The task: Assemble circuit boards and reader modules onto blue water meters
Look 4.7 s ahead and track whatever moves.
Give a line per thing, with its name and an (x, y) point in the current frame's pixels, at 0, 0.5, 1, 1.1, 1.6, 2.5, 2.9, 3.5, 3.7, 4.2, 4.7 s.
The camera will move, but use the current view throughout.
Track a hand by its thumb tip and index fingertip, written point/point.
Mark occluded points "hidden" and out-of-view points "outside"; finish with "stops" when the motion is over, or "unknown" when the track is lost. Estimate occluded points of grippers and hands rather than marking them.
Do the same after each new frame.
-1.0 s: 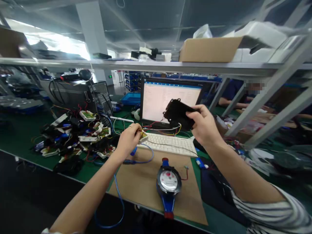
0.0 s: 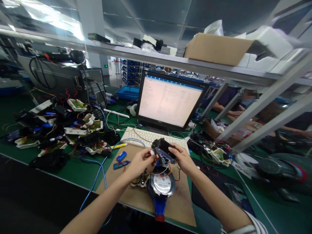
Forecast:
black plastic module housing: (163, 148) (170, 151) (173, 141) (170, 140) (163, 116) (146, 132) (145, 137) (140, 148) (137, 152) (131, 164) (131, 164)
circuit board in white casing: (140, 179) (140, 168) (141, 169) (141, 169) (136, 164) (105, 143) (108, 143) hidden hidden hidden hidden
blue cylindrical battery: (121, 157) (121, 157) (126, 155) (123, 157) (115, 158) (89, 163) (99, 162) (112, 161) (126, 170) (118, 170) (110, 169)
left hand: (157, 156)/(157, 157) (142, 147)/(145, 142) (128, 153)/(128, 146) (130, 157)/(130, 150) (132, 157)/(134, 154) (99, 129)/(98, 129) (102, 129)/(101, 130) (111, 134)/(114, 130) (113, 135)/(112, 131) (100, 134)/(96, 130) (107, 133)/(108, 132)
right hand: (168, 149)/(164, 146) (175, 148)/(172, 146) (178, 139)/(176, 139) (176, 138)/(173, 138) (167, 116)/(164, 116) (152, 130)/(151, 127) (150, 135)/(147, 135) (116, 151)/(117, 157) (120, 149)/(125, 155) (152, 147)/(154, 154) (117, 152)/(120, 153)

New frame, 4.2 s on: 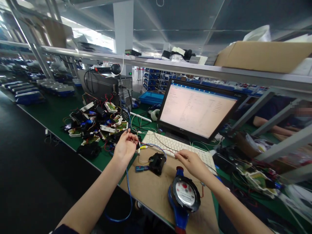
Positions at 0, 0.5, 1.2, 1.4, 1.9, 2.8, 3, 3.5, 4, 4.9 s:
black plastic module housing: (157, 163) (157, 163) (157, 163) (157, 163) (160, 166) (168, 156) (177, 157) (186, 170) (186, 175) (188, 172)
circuit board in white casing: hidden hidden (143, 153) (143, 157) (147, 155) (151, 155) (159, 160) (169, 169) (160, 167) (158, 161)
blue cylindrical battery: (149, 168) (142, 166) (157, 157) (159, 159) (161, 162) (166, 154) (171, 157) (186, 168) (186, 169) (187, 170)
left hand: (130, 133)/(128, 130) (138, 134)/(139, 133) (147, 162)/(148, 155) (144, 164)/(142, 154) (143, 159)/(137, 150) (151, 165)/(150, 147) (154, 160)/(156, 148) (172, 175)/(175, 161) (164, 153)/(169, 150) (187, 180)/(184, 162)
right hand: (176, 154)/(177, 161) (144, 152)/(146, 153) (152, 143)/(152, 147) (152, 149)/(153, 153) (157, 154)/(156, 156) (170, 154)/(166, 152) (181, 155)/(175, 154) (189, 167)/(182, 164) (187, 168)/(179, 163) (234, 178)/(228, 168)

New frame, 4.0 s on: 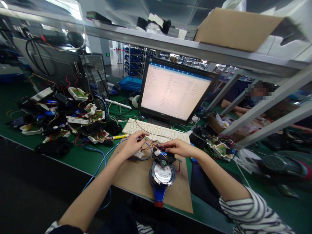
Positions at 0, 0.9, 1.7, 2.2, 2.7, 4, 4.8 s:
green-handled pliers: hidden hidden (244, 157) (201, 131) (199, 137) (193, 168) (198, 179)
left hand: (143, 139)/(148, 136) (164, 161)/(163, 145) (166, 163)/(157, 144) (167, 166)/(158, 145) (167, 166)/(159, 146) (142, 155)/(137, 140) (131, 148)/(127, 141)
right hand: (165, 150)/(158, 147) (203, 152)/(199, 144) (242, 161)/(239, 167) (181, 142)/(180, 141) (187, 147)/(189, 147) (193, 163)/(196, 163) (168, 146)/(165, 148)

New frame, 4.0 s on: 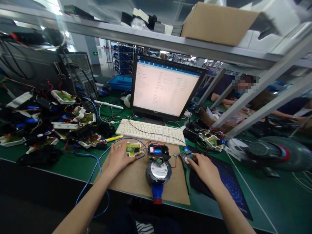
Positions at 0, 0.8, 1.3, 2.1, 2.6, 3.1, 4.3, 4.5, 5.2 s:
circuit board in white casing: (133, 150) (133, 152) (135, 157) (140, 145) (171, 122) (168, 120) (162, 121) (161, 120) (156, 123)
green-handled pliers: (187, 162) (191, 174) stops
left hand: (138, 156)/(131, 141) (124, 150)/(120, 143) (135, 167)/(131, 149) (146, 153)/(136, 124) (152, 135)/(154, 132) (168, 129)/(167, 127) (164, 136)/(168, 135) (165, 137)/(168, 134) (168, 141)/(169, 134)
right hand: (187, 158)/(190, 157) (162, 144)/(159, 146) (155, 149)/(158, 149) (144, 158)/(137, 128) (180, 122)/(173, 123) (178, 124)/(174, 122) (170, 124)/(167, 132) (168, 122)/(163, 130) (163, 121)/(155, 124)

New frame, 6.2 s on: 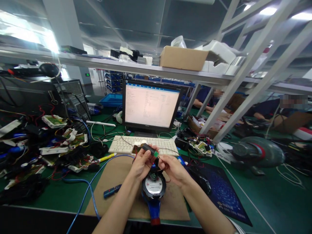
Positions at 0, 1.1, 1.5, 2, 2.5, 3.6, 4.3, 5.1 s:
circuit board in white casing: (140, 148) (140, 149) (141, 153) (141, 152) (141, 153) (149, 165) (151, 163) (152, 163)
left hand: (151, 151)/(150, 146) (154, 151)/(152, 146) (159, 155)/(161, 155) (165, 163)/(171, 165) (166, 161)/(168, 166) (139, 165)/(138, 159) (150, 168)/(146, 154) (153, 169)/(148, 155)
right hand: (160, 155)/(161, 163) (160, 151)/(158, 157) (167, 136)/(161, 143) (140, 142)/(137, 152) (139, 150)/(141, 154) (147, 182)/(146, 155) (152, 175)/(152, 163) (154, 172)/(155, 163)

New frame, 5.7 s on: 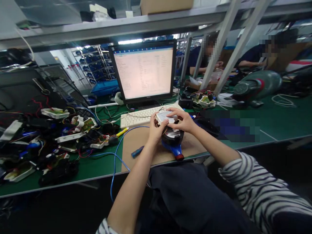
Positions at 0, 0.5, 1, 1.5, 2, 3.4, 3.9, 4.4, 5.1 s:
blue USB reader with cable: (137, 152) (137, 152) (137, 152) (137, 152) (137, 152) (137, 152) hidden hidden (158, 101)
left hand: (168, 121)/(159, 114) (168, 121)/(159, 114) (166, 121)/(157, 116) (167, 118)/(157, 112) (166, 118)/(156, 112) (166, 118)/(156, 113) (147, 140)/(141, 133) unknown
right hand: (169, 125)/(167, 118) (170, 125)/(169, 118) (170, 127)/(168, 118) (170, 121)/(168, 114) (168, 121)/(166, 115) (169, 123)/(167, 115) (169, 124)/(166, 116) (169, 123)/(167, 113) (169, 123)/(167, 111)

